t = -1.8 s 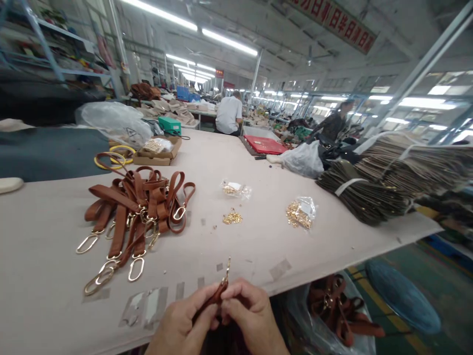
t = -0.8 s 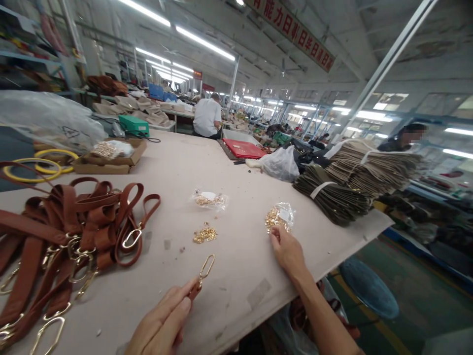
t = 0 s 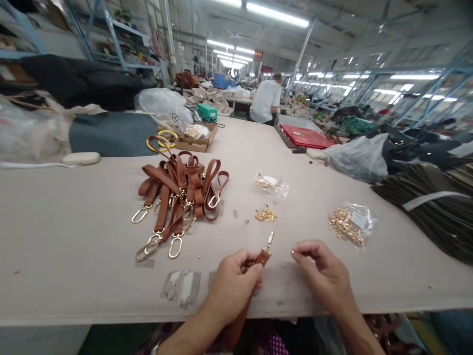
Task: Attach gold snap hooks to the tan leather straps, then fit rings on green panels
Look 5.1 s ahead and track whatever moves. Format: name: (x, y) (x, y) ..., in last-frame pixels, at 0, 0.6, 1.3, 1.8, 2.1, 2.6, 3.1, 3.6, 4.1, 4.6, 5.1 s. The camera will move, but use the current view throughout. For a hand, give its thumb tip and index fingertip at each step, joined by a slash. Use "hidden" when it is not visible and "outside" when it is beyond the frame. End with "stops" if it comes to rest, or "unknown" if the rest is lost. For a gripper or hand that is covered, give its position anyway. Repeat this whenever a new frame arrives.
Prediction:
tan leather strap with gold snap hook: (259, 262) (258, 267) (326, 351) hidden hidden hidden hidden hidden hidden hidden hidden
tan leather strap with gold snap hook: (221, 185) (221, 185) (221, 185) (221, 185) (222, 183) (230, 185) (236, 211) (246, 234) (277, 289) (276, 291) (283, 302)
left hand: (263, 266)/(266, 266) (261, 274)/(273, 268) (306, 325)/(298, 300) (213, 236)/(212, 230) (219, 204)/(216, 200) (219, 190)/(219, 195) (222, 239)/(225, 248) (235, 281)/(244, 267) (266, 331)/(259, 333) (284, 342)/(285, 345) outside/(277, 344)
right hand: (298, 251)/(298, 250) (268, 272)/(269, 271) (346, 329)/(331, 333) unknown

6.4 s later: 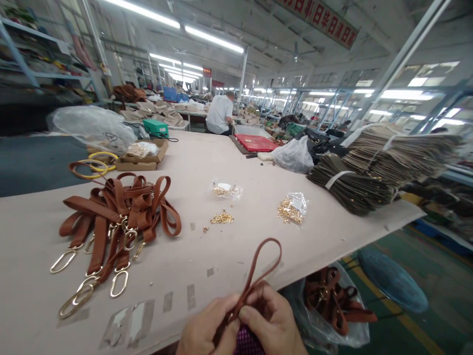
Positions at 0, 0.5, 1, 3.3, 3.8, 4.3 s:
tan leather strap with gold snap hook: (253, 276) (238, 263) (225, 250) (346, 277) hidden hidden
tan leather strap with gold snap hook: (108, 264) (108, 264) (108, 264) hidden hidden (167, 254)
right hand: (245, 305)/(248, 307) (281, 215)/(278, 212) (271, 227)/(272, 226) (344, 285)/(342, 292) (275, 258)/(270, 251) (206, 229)/(207, 233)

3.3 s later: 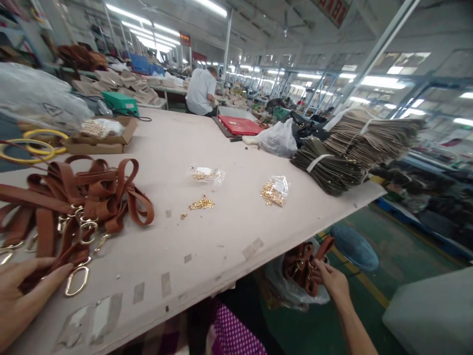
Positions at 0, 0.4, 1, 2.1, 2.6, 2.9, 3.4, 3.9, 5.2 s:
tan leather strap with gold snap hook: hidden hidden (141, 245) (195, 245) (202, 244) (205, 244) (210, 243) (219, 238) (281, 270)
right hand: (319, 259)/(317, 265) (256, 242)/(251, 235) (185, 217)/(187, 221) (175, 289)/(178, 292) (208, 273)/(211, 270) (271, 208)/(267, 205) (266, 206)/(262, 203) (211, 264)/(211, 260) (269, 294)/(258, 295)

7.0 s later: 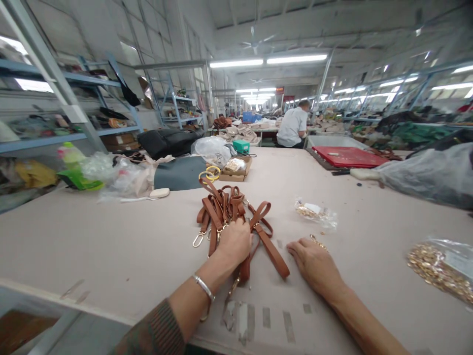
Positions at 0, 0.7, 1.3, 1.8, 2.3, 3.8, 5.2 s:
tan leather strap with gold snap hook: (238, 214) (260, 204) (335, 288) (367, 344) outside (335, 291) (353, 299)
left hand: (252, 235)/(249, 233) (249, 224)/(248, 223) (322, 333)/(320, 303) outside outside (330, 320)/(319, 305) (332, 329)/(337, 328)
right hand: (292, 249)/(290, 253) (298, 251)/(291, 254) (348, 354)/(341, 353) outside outside (420, 293)/(391, 279) (345, 337)/(334, 330)

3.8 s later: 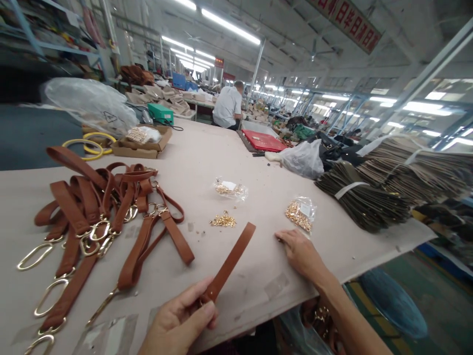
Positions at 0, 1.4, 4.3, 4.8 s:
tan leather strap with gold snap hook: (229, 264) (240, 267) hidden hidden
left hand: (216, 299)/(216, 282) (218, 305)/(225, 299) unknown
right hand: (286, 240)/(274, 235) (229, 306)/(219, 305) unknown

